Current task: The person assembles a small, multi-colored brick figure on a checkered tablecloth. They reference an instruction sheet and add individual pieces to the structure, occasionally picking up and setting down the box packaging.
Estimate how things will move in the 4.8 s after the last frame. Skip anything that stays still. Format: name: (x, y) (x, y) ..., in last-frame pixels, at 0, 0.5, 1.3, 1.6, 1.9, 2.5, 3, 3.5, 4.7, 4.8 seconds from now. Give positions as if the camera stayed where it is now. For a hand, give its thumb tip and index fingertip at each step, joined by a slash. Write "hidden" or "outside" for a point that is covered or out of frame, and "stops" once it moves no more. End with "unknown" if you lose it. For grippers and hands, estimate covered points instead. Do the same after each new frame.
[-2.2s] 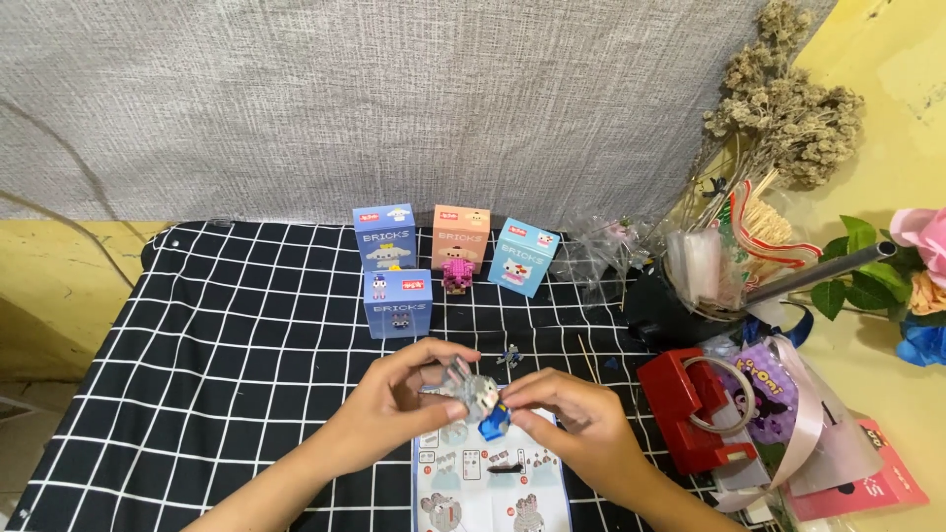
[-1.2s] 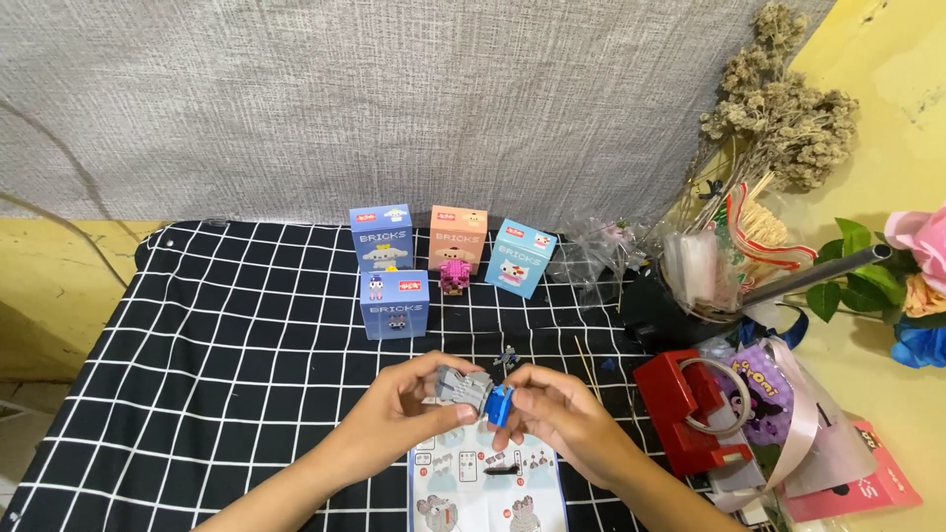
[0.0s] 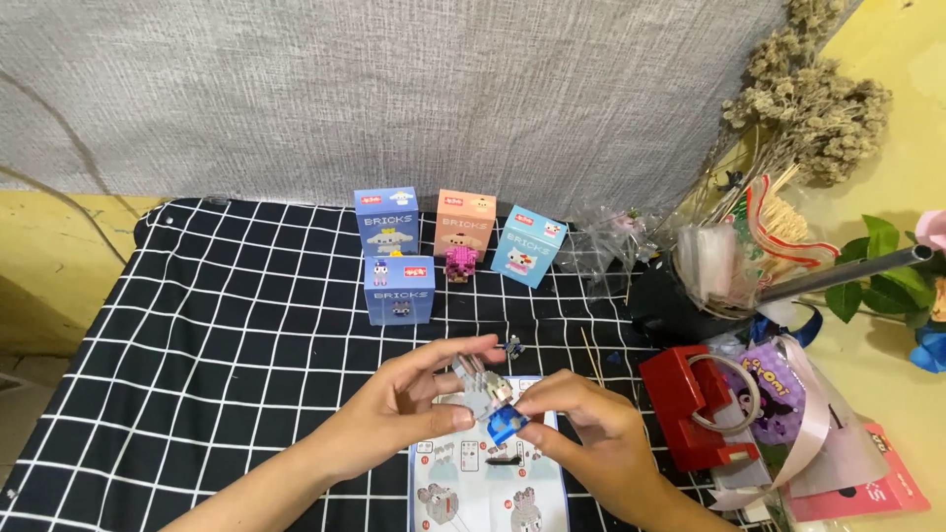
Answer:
grey and blue brick rabbit figure: (491, 398) (488, 429) (483, 430) (483, 440) (485, 450) (489, 459) (486, 463) (484, 463) (484, 376) (484, 378)
left hand: (471, 419)/(498, 340) (477, 463)/(496, 395) (494, 472)/(512, 383) (484, 463)/(501, 411) (481, 473)/(500, 418) (481, 480)/(501, 430) (480, 479)/(502, 431) (474, 483)/(502, 435) (465, 374)/(467, 332) (464, 375)/(468, 332)
right hand: (523, 432)/(519, 407) (534, 466)/(529, 437) (509, 455)/(520, 407) (514, 461)/(518, 422) (520, 467)/(522, 432) (524, 481)/(531, 441) (522, 479)/(525, 444) (517, 481)/(522, 443) (492, 417)/(497, 376) (487, 421)/(495, 375)

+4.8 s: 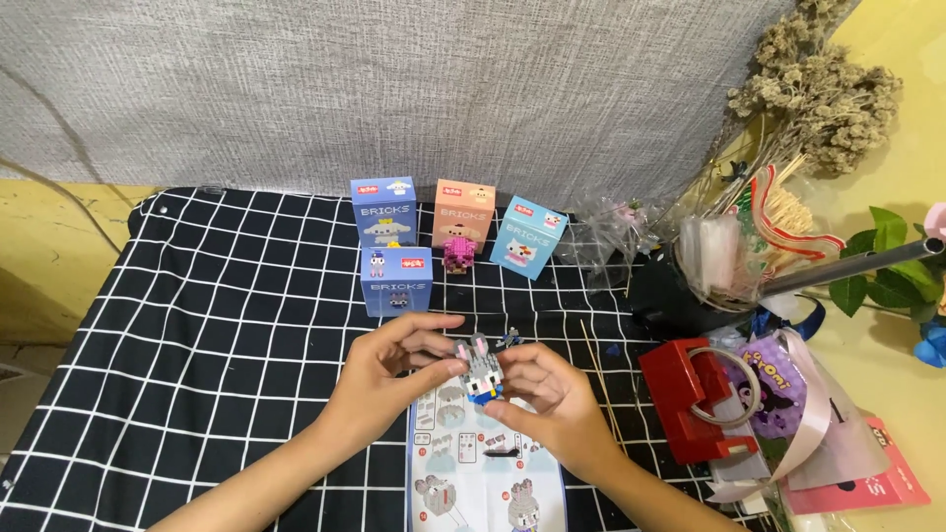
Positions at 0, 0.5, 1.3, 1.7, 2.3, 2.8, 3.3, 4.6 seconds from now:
grey and blue brick rabbit figure: (480, 372) (482, 379) (471, 423) (477, 438) (475, 416) (477, 415) (469, 410) (502, 421)
left hand: (460, 369)/(464, 325) (460, 366)/(466, 325) (463, 391)/(492, 376) (480, 423)/(490, 390) (491, 436)/(490, 419) (485, 466)/(492, 446) (489, 473)/(494, 453) (489, 421)/(497, 372)
right hand: (484, 415)/(492, 368) (482, 419)/(495, 356) (510, 413)/(497, 388) (505, 421)/(496, 403) (504, 440)/(502, 428) (508, 458)/(508, 451) (506, 460)/(507, 456) (511, 386)/(500, 373)

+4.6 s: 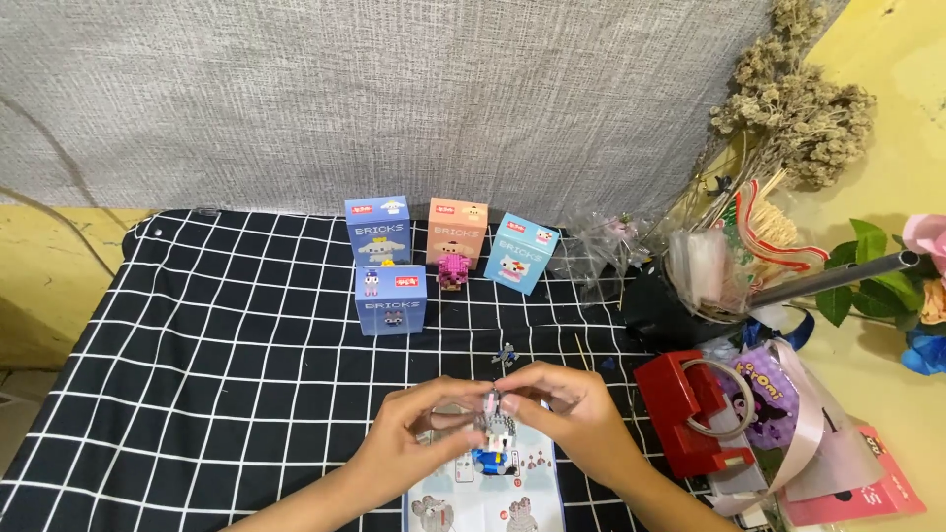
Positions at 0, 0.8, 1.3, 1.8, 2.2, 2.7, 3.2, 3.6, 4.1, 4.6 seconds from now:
grey and blue brick rabbit figure: (497, 437) (500, 449) (501, 457) (501, 462) (499, 472) (501, 479) (502, 490) (503, 488) (489, 450) (478, 417)
left hand: (483, 438)/(490, 388) (487, 500)/(494, 400) (489, 506)/(495, 406) (488, 516)/(500, 393) (478, 522)/(504, 408) (477, 529)/(507, 415) outside/(508, 427) outside/(512, 430) (486, 503)/(484, 395) (487, 464)/(466, 361)
right hand: (505, 401)/(493, 389) (515, 419)/(502, 399) (516, 425)/(503, 404) (538, 428)/(523, 404) (539, 441)/(529, 425) (539, 459)/(535, 439) (540, 465)/(533, 449) (538, 463)/(531, 441) (510, 486)/(499, 395) (493, 470)/(494, 369)

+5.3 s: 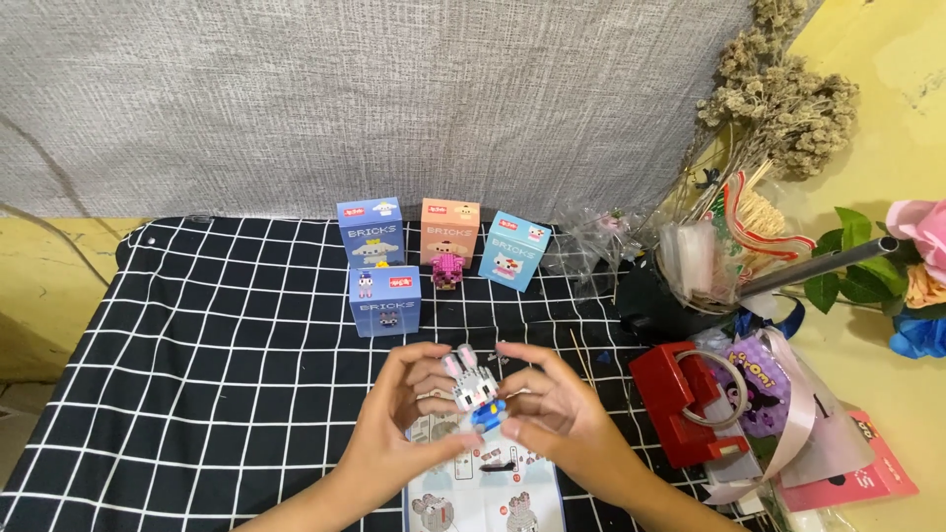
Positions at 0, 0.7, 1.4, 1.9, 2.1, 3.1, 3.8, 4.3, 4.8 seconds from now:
grey and blue brick rabbit figure: (476, 390) (473, 415) (475, 437) (473, 441) (472, 442) (454, 370) (458, 386) (463, 393) (472, 396)
left hand: (480, 444)/(448, 352) (483, 444)/(485, 392) (481, 468)/(481, 412) (481, 474)/(478, 413) (481, 472)/(478, 411) (471, 419)/(439, 332) (469, 418)/(470, 362) (473, 429)/(475, 372) (473, 432)/(474, 373)
right hand: (500, 429)/(498, 349) (503, 439)/(499, 395) (504, 468)/(513, 420) (516, 461)/(516, 422) (511, 458)/(511, 418) (477, 401)/(475, 365) (469, 427)/(474, 366) (469, 437)/(479, 390) (479, 437)/(487, 380)

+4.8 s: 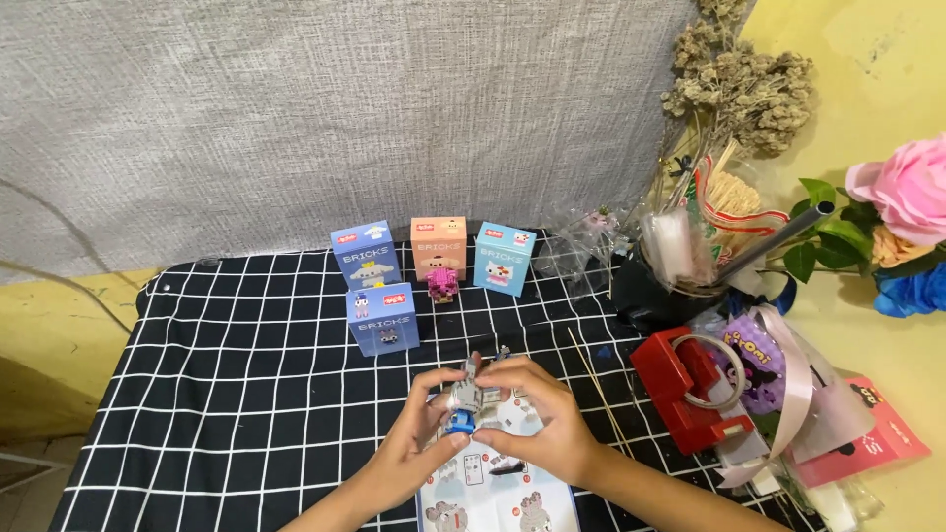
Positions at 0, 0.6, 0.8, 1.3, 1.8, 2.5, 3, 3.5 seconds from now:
grey and blue brick rabbit figure: (466, 399) (474, 408) (475, 410) (477, 420) (479, 427) (476, 417) (473, 417) (463, 421)
left hand: (468, 433)/(466, 377) (475, 449)/(471, 387) (478, 453)/(470, 388) (477, 472)/(465, 399) (478, 480)/(466, 399) (471, 464)/(458, 396) stops
right hand: (476, 438)/(478, 382) (484, 454)/(488, 388) (488, 453)/(485, 390) (488, 464)/(485, 398) (492, 469)/(490, 403) (485, 466)/(495, 401) (474, 468)/(481, 409) (485, 456)/(481, 395)

